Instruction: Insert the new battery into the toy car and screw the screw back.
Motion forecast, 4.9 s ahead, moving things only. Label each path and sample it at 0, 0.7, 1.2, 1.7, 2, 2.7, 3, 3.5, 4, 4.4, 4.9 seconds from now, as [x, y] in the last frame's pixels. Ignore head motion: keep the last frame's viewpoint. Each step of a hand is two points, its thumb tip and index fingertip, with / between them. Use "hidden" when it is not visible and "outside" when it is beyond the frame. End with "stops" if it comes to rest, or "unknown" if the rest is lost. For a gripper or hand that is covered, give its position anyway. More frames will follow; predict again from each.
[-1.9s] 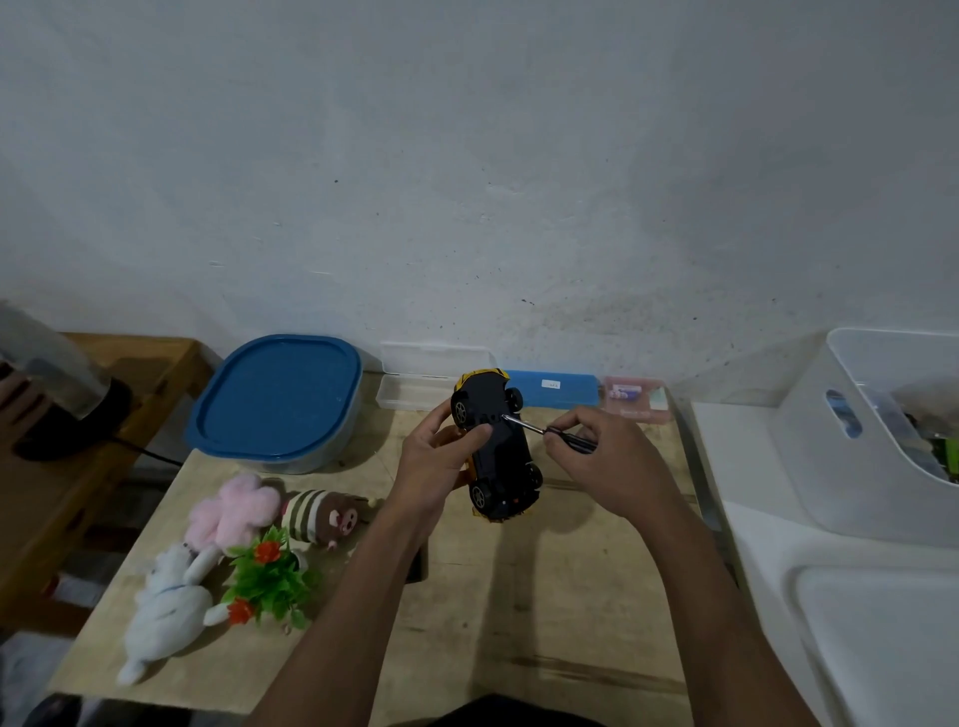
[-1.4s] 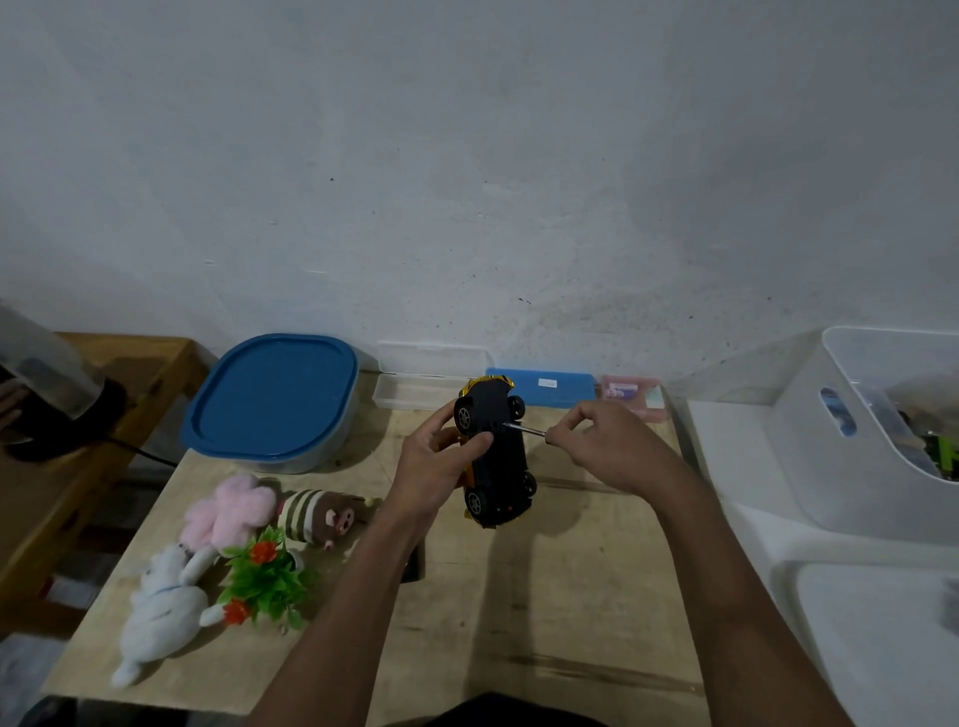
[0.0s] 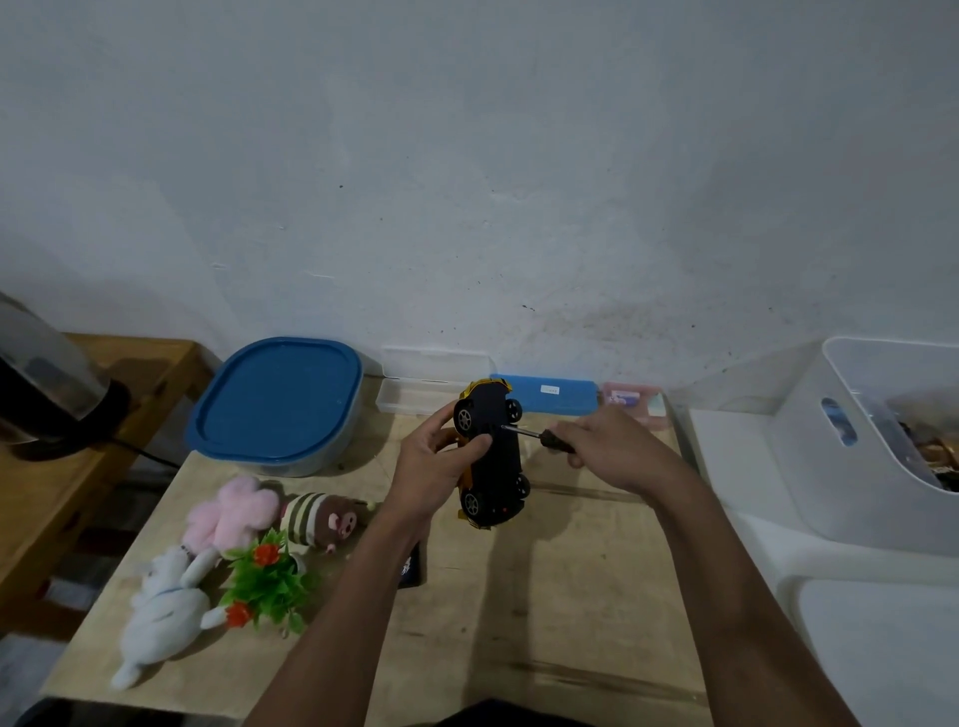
gold toy car: [490, 453] [487, 454] [486, 453] [480, 451] [473, 447] [474, 452] [474, 448] [470, 449] [472, 444] [469, 438] [472, 427]
black-handled screwdriver: [545, 438] [544, 434] [541, 439] [532, 444] [529, 435] [527, 451] [529, 442] [530, 444] [529, 443] [526, 445] [528, 432]
left hand: [489, 441]/[476, 396] [487, 443]/[474, 399] [486, 439]/[473, 396] [478, 439]/[466, 391] [474, 434]/[464, 388] [476, 442]/[469, 394] [474, 439]/[466, 392] [471, 440]/[467, 396] [473, 433]/[469, 389] [467, 427]/[461, 383] [472, 417]/[465, 373]
right hand: [548, 421]/[557, 460] [539, 431]/[560, 446] [539, 429]/[551, 458] [536, 422]/[534, 463] [522, 433]/[540, 449] [526, 431]/[529, 467] [521, 444]/[541, 452] [521, 448]/[543, 455] [518, 448]/[539, 452] [519, 433]/[528, 453] [530, 413]/[527, 441]

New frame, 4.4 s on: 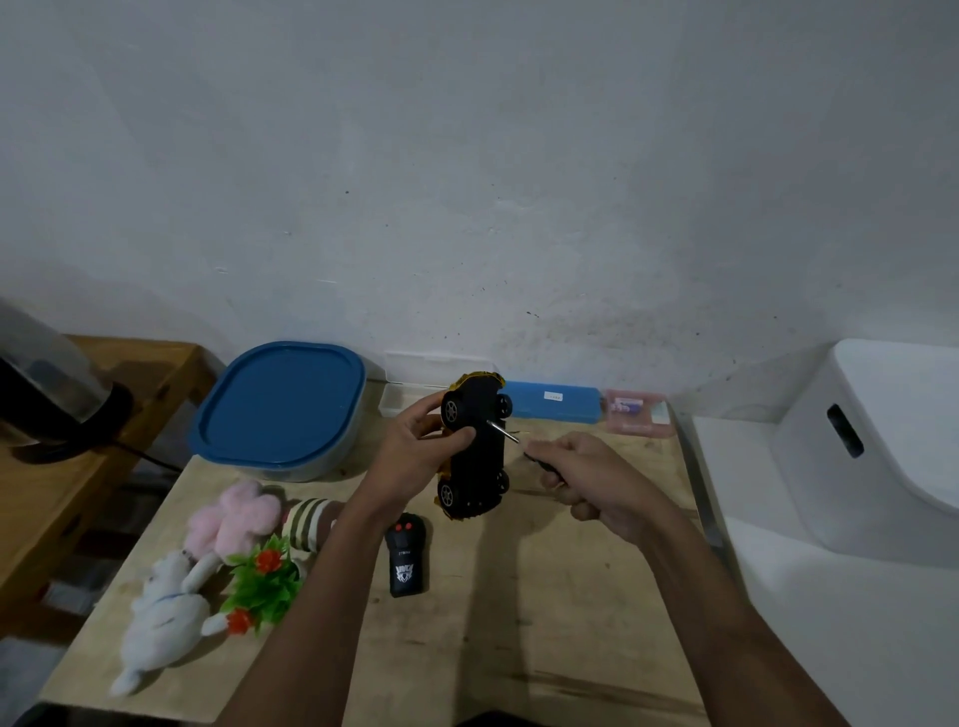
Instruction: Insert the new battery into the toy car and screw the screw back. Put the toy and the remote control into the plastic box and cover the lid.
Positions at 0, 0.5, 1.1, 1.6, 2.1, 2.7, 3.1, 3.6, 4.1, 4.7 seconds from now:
gold toy car: [474, 445] [477, 434] [473, 433] [474, 439] [485, 435] [498, 442] [511, 471] [547, 536] [548, 536] [501, 514]
black-handled screwdriver: [530, 453] [532, 440] [530, 431] [531, 437] [538, 446] [538, 454] [592, 477] [620, 461] [613, 446] [481, 411]
left hand: [471, 435]/[466, 390] [476, 425]/[470, 380] [479, 420]/[472, 378] [478, 427]/[473, 385] [478, 421]/[470, 381] [485, 414]/[482, 395] [512, 449]/[490, 423] [567, 515]/[525, 488] [567, 521]/[524, 478] [406, 407]/[384, 423]
right hand: [524, 441]/[532, 462] [535, 421]/[531, 449] [513, 434]/[538, 441] [514, 435]/[534, 445] [534, 430]/[529, 447] [480, 479]/[504, 456] [556, 449]/[555, 466] [592, 441]/[590, 454] [584, 432]/[586, 447] [478, 416]/[475, 424]

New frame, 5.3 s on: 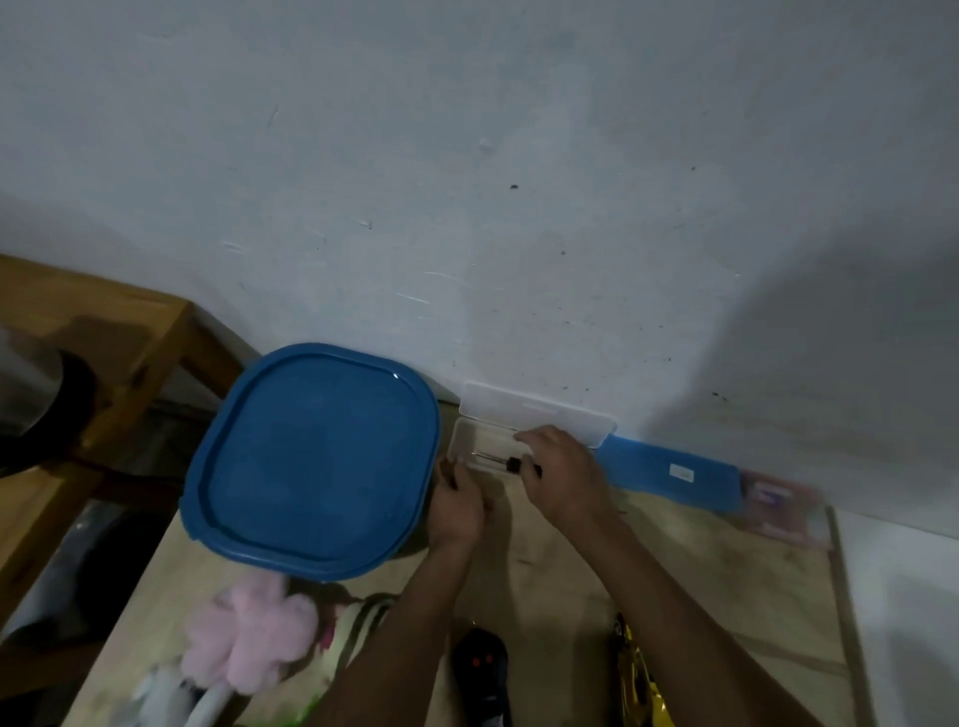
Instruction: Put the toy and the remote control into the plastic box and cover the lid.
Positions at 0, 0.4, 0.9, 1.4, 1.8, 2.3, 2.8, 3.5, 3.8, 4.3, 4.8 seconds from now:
blue square lid: [312, 460] [312, 460] [312, 460] [312, 460] [312, 460] [312, 460] [325, 437] [315, 445] [309, 437] [296, 405] [557, 503]
left hand: [456, 458]/[453, 459] [454, 460]/[462, 465] [467, 452]/[450, 454] [473, 433]/[450, 435] [483, 434]/[460, 435] [279, 459]/[285, 435] [195, 456]/[215, 452] [171, 457]/[216, 453] [201, 462]/[218, 456] stops
right hand: [526, 457]/[515, 436] [539, 436]/[549, 408] [522, 484]/[521, 451] [531, 466]/[526, 424] [537, 462]/[536, 434] [501, 495]/[487, 476] [231, 538]/[262, 467] [157, 508]/[203, 475] [127, 456]/[164, 400] [232, 404]/[250, 381] [496, 583]/[511, 534]

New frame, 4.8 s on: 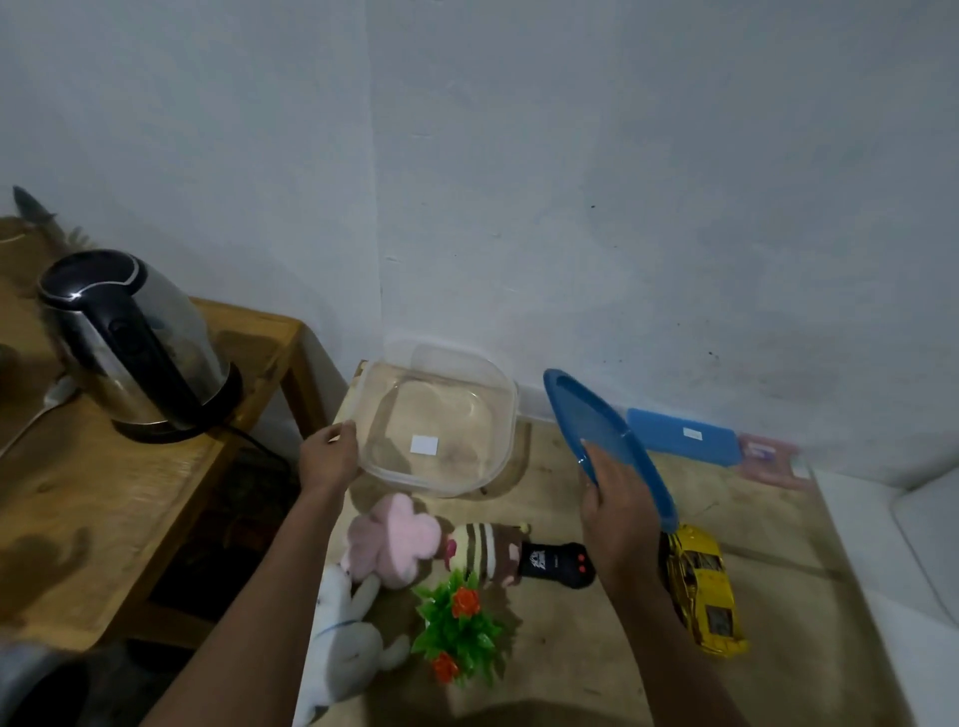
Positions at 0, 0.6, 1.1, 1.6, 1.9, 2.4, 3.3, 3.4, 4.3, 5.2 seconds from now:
blue square lid: [608, 447] [574, 452] [591, 475] stops
white bunny plush: [345, 645] [345, 645] [345, 645] [345, 645] [345, 645] [365, 656] [367, 660] [368, 659] [365, 656] [355, 661]
small potted artificial plant: [460, 628] [460, 628] [460, 628] [460, 628] [454, 691] [430, 677] [436, 622] [446, 593] [451, 575] [460, 599]
left hand: [347, 422]/[348, 427] [349, 419]/[347, 427] [384, 496]/[325, 480] [403, 598]/[338, 551] [415, 569]/[343, 549] [409, 548]/[364, 556] [384, 550]/[373, 556] [384, 549]/[374, 556] [380, 549]/[376, 557] [373, 564]/[377, 568]
right hand: [581, 482]/[587, 449] [502, 484]/[523, 435] [509, 504]/[535, 465] [452, 604]/[471, 526] [452, 698]/[435, 548] [440, 648]/[435, 554] [444, 657]/[433, 592] [437, 634]/[439, 570] [448, 622]/[465, 591] [470, 640]/[485, 605]

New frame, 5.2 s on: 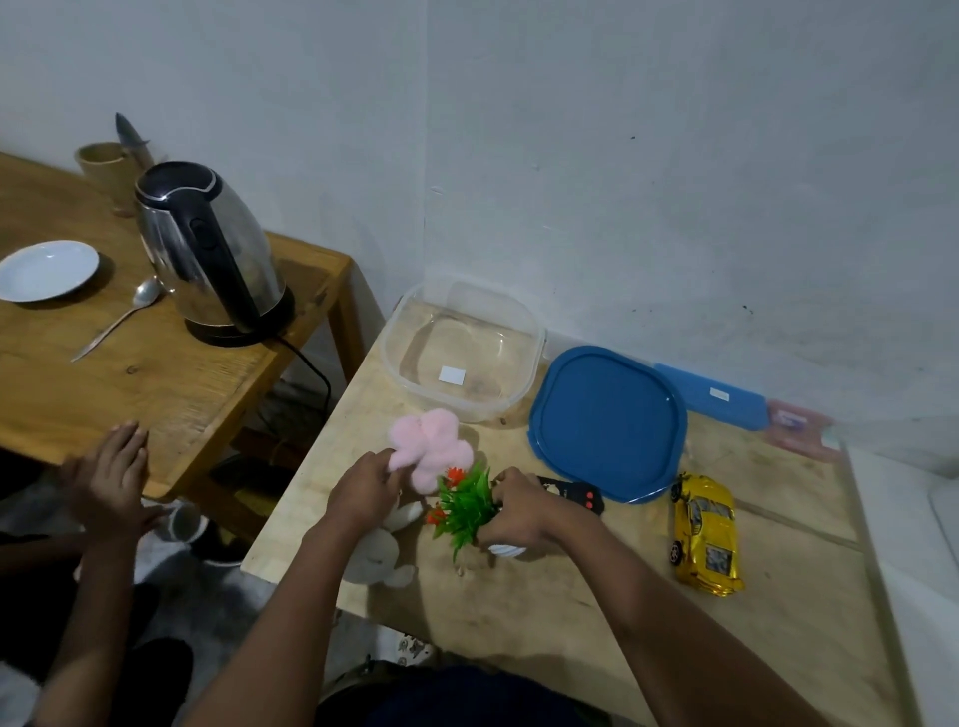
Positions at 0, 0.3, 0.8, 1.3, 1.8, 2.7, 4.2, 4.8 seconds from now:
black remote control: [572, 495] [572, 495] [572, 495] [572, 495] [572, 495] [556, 494] [520, 295] [494, 316]
pink flower plush: [429, 448] [422, 420] [458, 289] [453, 308] stops
white bunny plush: [375, 549] [368, 532] [416, 387] [439, 368] stops
small potted artificial plant: [472, 510] [497, 475] [520, 332] [481, 341] [470, 360] [476, 375] stops
left hand: [397, 469]/[400, 475] [400, 443]/[403, 454] [443, 301]/[441, 319] [428, 292]/[418, 287] [398, 322]/[400, 315] [395, 325]/[400, 323] [414, 325]/[417, 339] [410, 325]/[412, 322]
right hand: [476, 535]/[493, 513] [484, 510]/[496, 496] [494, 360]/[516, 342] [470, 359]/[484, 337] [474, 376]/[486, 330] [538, 497]/[551, 456] [522, 289]/[526, 295] [506, 323]/[506, 330]

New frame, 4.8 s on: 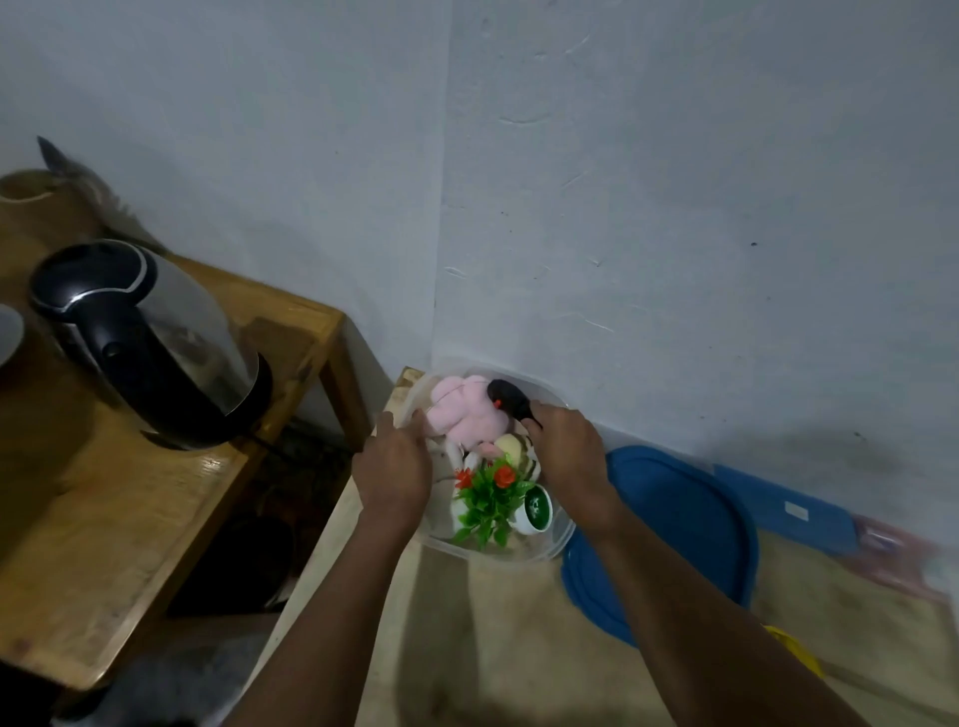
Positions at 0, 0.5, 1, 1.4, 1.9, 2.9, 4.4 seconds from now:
blue square lid: [665, 540] [665, 540] [665, 540] [665, 540] [650, 546] [522, 452] [486, 463]
left hand: [412, 425]/[414, 415] [417, 443]/[412, 394] [422, 436]/[410, 407] [429, 415]/[431, 387] [401, 414]/[410, 429] [383, 395]/[403, 398] [416, 419]/[414, 373]
right hand: [533, 417]/[532, 422] [508, 407]/[509, 400] [503, 409]/[505, 407] [579, 425]/[580, 406] [696, 535]/[757, 535] [623, 424]/[601, 421] [565, 430]/[583, 403]

